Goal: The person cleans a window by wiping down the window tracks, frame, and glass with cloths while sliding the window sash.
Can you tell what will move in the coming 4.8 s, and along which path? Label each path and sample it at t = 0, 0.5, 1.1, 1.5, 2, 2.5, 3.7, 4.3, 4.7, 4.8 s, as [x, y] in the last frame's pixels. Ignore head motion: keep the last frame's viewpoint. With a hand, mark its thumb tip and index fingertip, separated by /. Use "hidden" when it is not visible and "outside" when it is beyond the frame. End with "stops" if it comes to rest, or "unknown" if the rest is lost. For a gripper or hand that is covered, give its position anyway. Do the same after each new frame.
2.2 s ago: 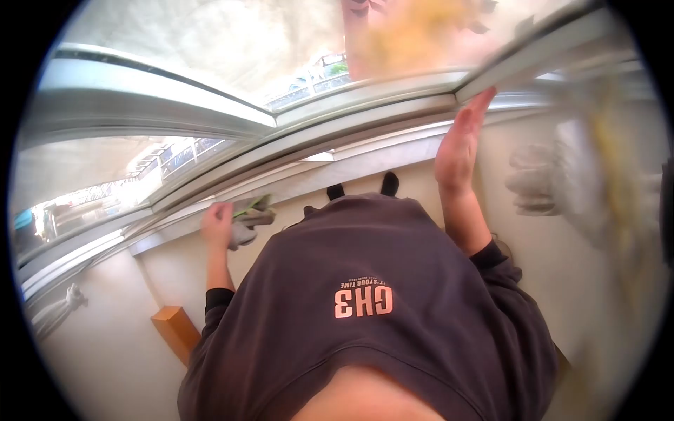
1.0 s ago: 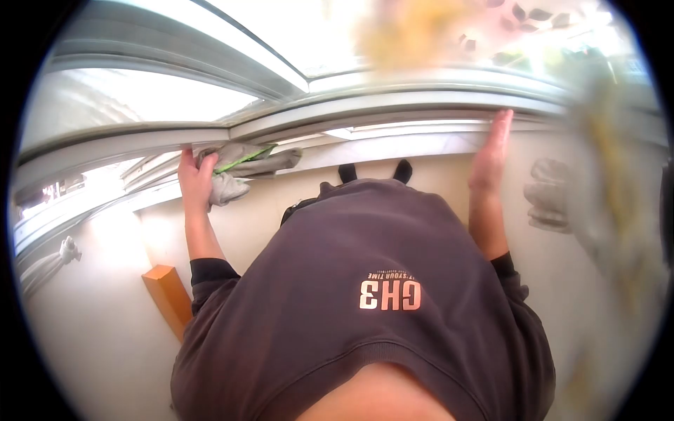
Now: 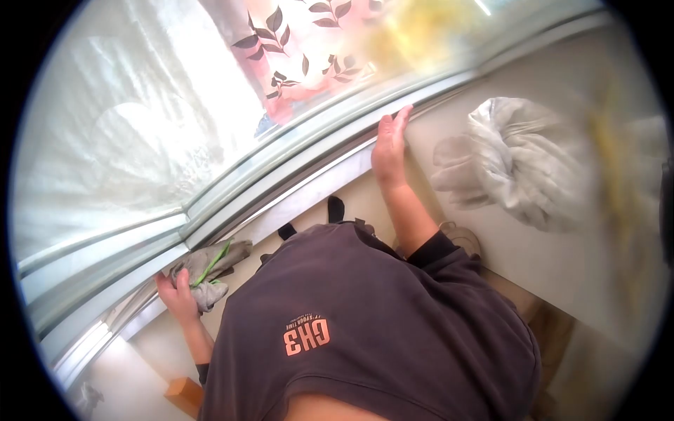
sliding glass window sash: [226, 89] [186, 162] [56, 284] stops
dark gray-brown cloth with green trim: [214, 260] [200, 273] [199, 249] [216, 251] [187, 191] [227, 168] [178, 201] [165, 208] [168, 203] [173, 202]
light gray cloth with green trim: [209, 294] [198, 303] [217, 283] [233, 294] [185, 247] [125, 260] [126, 255] [109, 256] stops
left hand: [182, 269]/[163, 254] [173, 280]/[155, 266] [179, 271]/[186, 257] [200, 283]/[200, 272] [172, 227]/[173, 214] [114, 247]/[114, 237] [116, 241]/[119, 238] [124, 251]/[117, 242] [121, 247]/[118, 241] [119, 245]/[118, 240]

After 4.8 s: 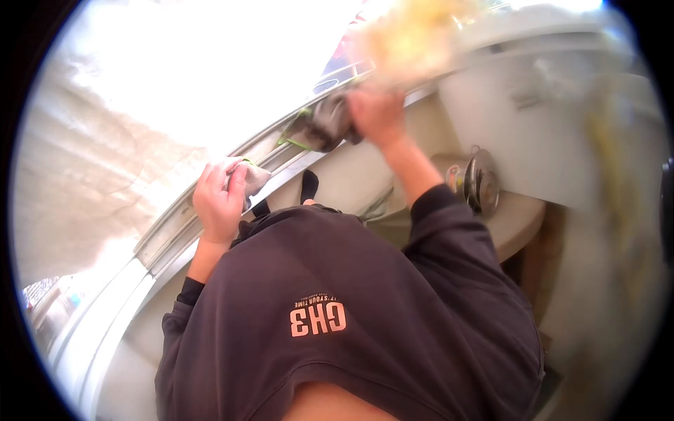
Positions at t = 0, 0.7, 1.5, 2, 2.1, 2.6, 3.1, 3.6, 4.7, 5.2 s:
dark gray-brown cloth with green trim: [326, 121] [376, 100] [376, 99] [368, 104] [367, 106] [367, 108] [368, 109] [368, 110] [374, 103] [368, 106]
light gray cloth with green trim: [245, 177] [210, 188] hidden hidden hidden hidden hidden hidden hidden hidden
left hand: [243, 169]/[238, 162] [339, 135]/[320, 106] [431, 58]/[433, 47] [404, 67]/[415, 65] [404, 67]/[414, 65] [403, 65]/[419, 62] [405, 63]/[422, 58] [405, 69]/[420, 65] [419, 65]/[433, 58] [403, 67]/[417, 61]
right hand: [350, 99]/[357, 103] [423, 67]/[393, 60] [400, 87]/[420, 84] [396, 89]/[417, 85] [396, 90]/[417, 86] [397, 89]/[418, 84] stops

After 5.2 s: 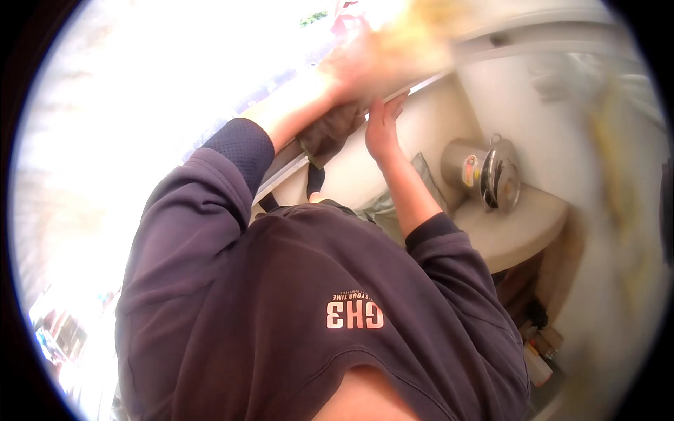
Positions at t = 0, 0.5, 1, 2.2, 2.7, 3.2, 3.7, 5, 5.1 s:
dark gray-brown cloth with green trim: [331, 128] [337, 128] [336, 133] [332, 145] [353, 126] [339, 137] [335, 135] [352, 119] [350, 121]
left hand: [376, 71]/[396, 59] [417, 67]/[446, 38] [410, 91]/[425, 40] [354, 105]/[372, 74] [417, 82]/[441, 40] [379, 87]/[392, 55] [359, 93]/[373, 73] [413, 69]/[421, 35] [416, 70]/[418, 45]

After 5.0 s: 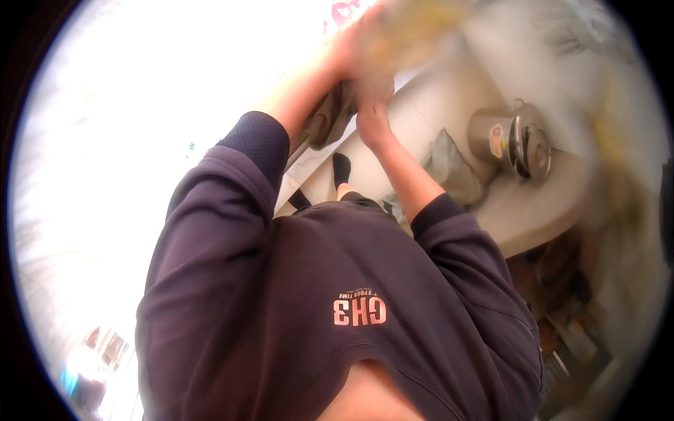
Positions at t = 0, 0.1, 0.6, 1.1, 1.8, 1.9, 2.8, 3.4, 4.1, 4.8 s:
dark gray-brown cloth with green trim: [332, 111] [332, 113] [314, 127] [304, 91] [326, 111] [319, 118] [283, 155] [245, 205] [329, 130] [230, 196]
light gray cloth with green trim: hidden hidden hidden hidden [189, 260] [189, 260] [189, 260] [192, 262] [293, 256] [172, 280]
left hand: [382, 43]/[382, 6] [386, 44]/[383, 17] [315, 92]/[318, 81] [382, 75]/[382, 54] [300, 158]/[309, 135] [283, 169]/[292, 149] [206, 255]/[190, 242] [208, 251]/[195, 242] [299, 221]/[303, 185] [162, 274]/[157, 268]
right hand: [358, 83]/[388, 68] [361, 83]/[387, 67] [350, 82]/[382, 63] [394, 86]/[408, 64] [352, 73]/[371, 74] [334, 82]/[354, 82] [307, 130]/[328, 127] [246, 183]/[257, 186] [365, 29]/[339, 34] [224, 203]/[234, 196]

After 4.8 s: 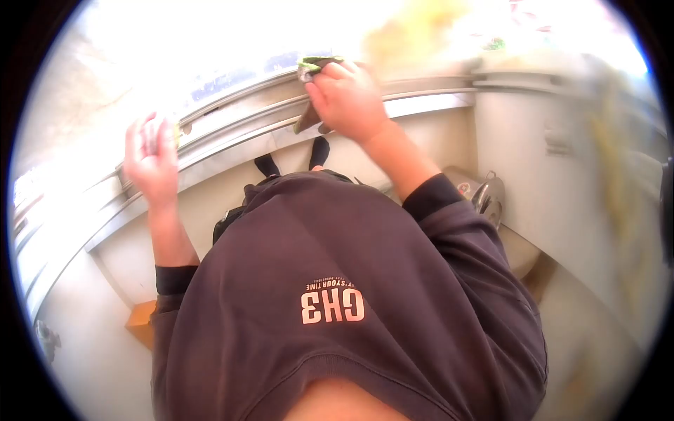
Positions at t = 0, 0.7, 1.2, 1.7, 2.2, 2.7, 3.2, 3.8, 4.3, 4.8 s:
dark gray-brown cloth with green trim: [318, 86] [289, 97] [292, 95] [403, 91] [379, 101] [249, 111] [376, 88] [448, 91] [331, 92] [412, 89]
light gray cloth with green trim: [163, 137] [176, 143] [179, 143] [179, 140] [178, 141] [177, 141] [176, 142] [179, 141] [184, 135] [355, 48]
left hand: [159, 120]/[154, 111] [205, 117]/[195, 112] [203, 114]/[192, 115] [202, 120]/[193, 118] [204, 120]/[195, 118] [203, 116]/[195, 112] [202, 116]/[192, 119] [201, 119]/[191, 119] [208, 122]/[192, 106] [329, 116]/[324, 96]
right hand: [308, 88]/[318, 90] [283, 101]/[295, 101] [288, 105]/[294, 103] [397, 71]/[399, 77] [385, 77]/[392, 77] [254, 117]/[259, 116] [382, 73]/[386, 80] [448, 69]/[452, 75] [372, 48]/[354, 40] [502, 73]/[468, 44]

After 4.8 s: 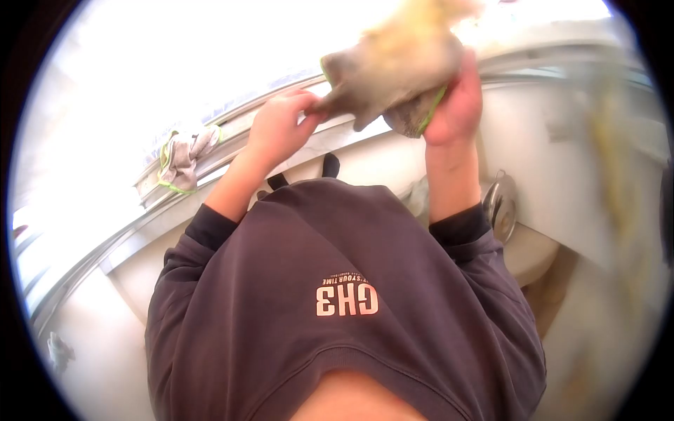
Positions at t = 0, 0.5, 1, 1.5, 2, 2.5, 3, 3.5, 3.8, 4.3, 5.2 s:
dark gray-brown cloth with green trim: [390, 82] [349, 63] [397, 61] [429, 53] [435, 55] [324, 81] [416, 57] [406, 56] [391, 57] [326, 81] [429, 56]
light gray cloth with green trim: [187, 158] [187, 158] [187, 158] [187, 158] [187, 158] [187, 158] [187, 158] [187, 158] [187, 158] [187, 158] [212, 124]
left hand: [322, 117]/[316, 101] [349, 17]/[356, 21] [401, 87]/[407, 67] [442, 77]/[443, 65] [439, 79]/[444, 63] [324, 106]/[330, 85] [422, 76]/[428, 68] [445, 90]/[451, 77] [432, 92]/[433, 81] [344, 103]/[347, 91] [232, 122]/[218, 101]
right hand: [466, 51]/[432, 32] [377, 103]/[377, 97] [438, 76]/[442, 80] [463, 81]/[446, 77] [459, 82]/[442, 81] [467, 87]/[447, 84] [466, 89]/[446, 82] [457, 89]/[437, 80] [456, 92]/[438, 84] [463, 88]/[457, 87] [450, 38]/[446, 29]

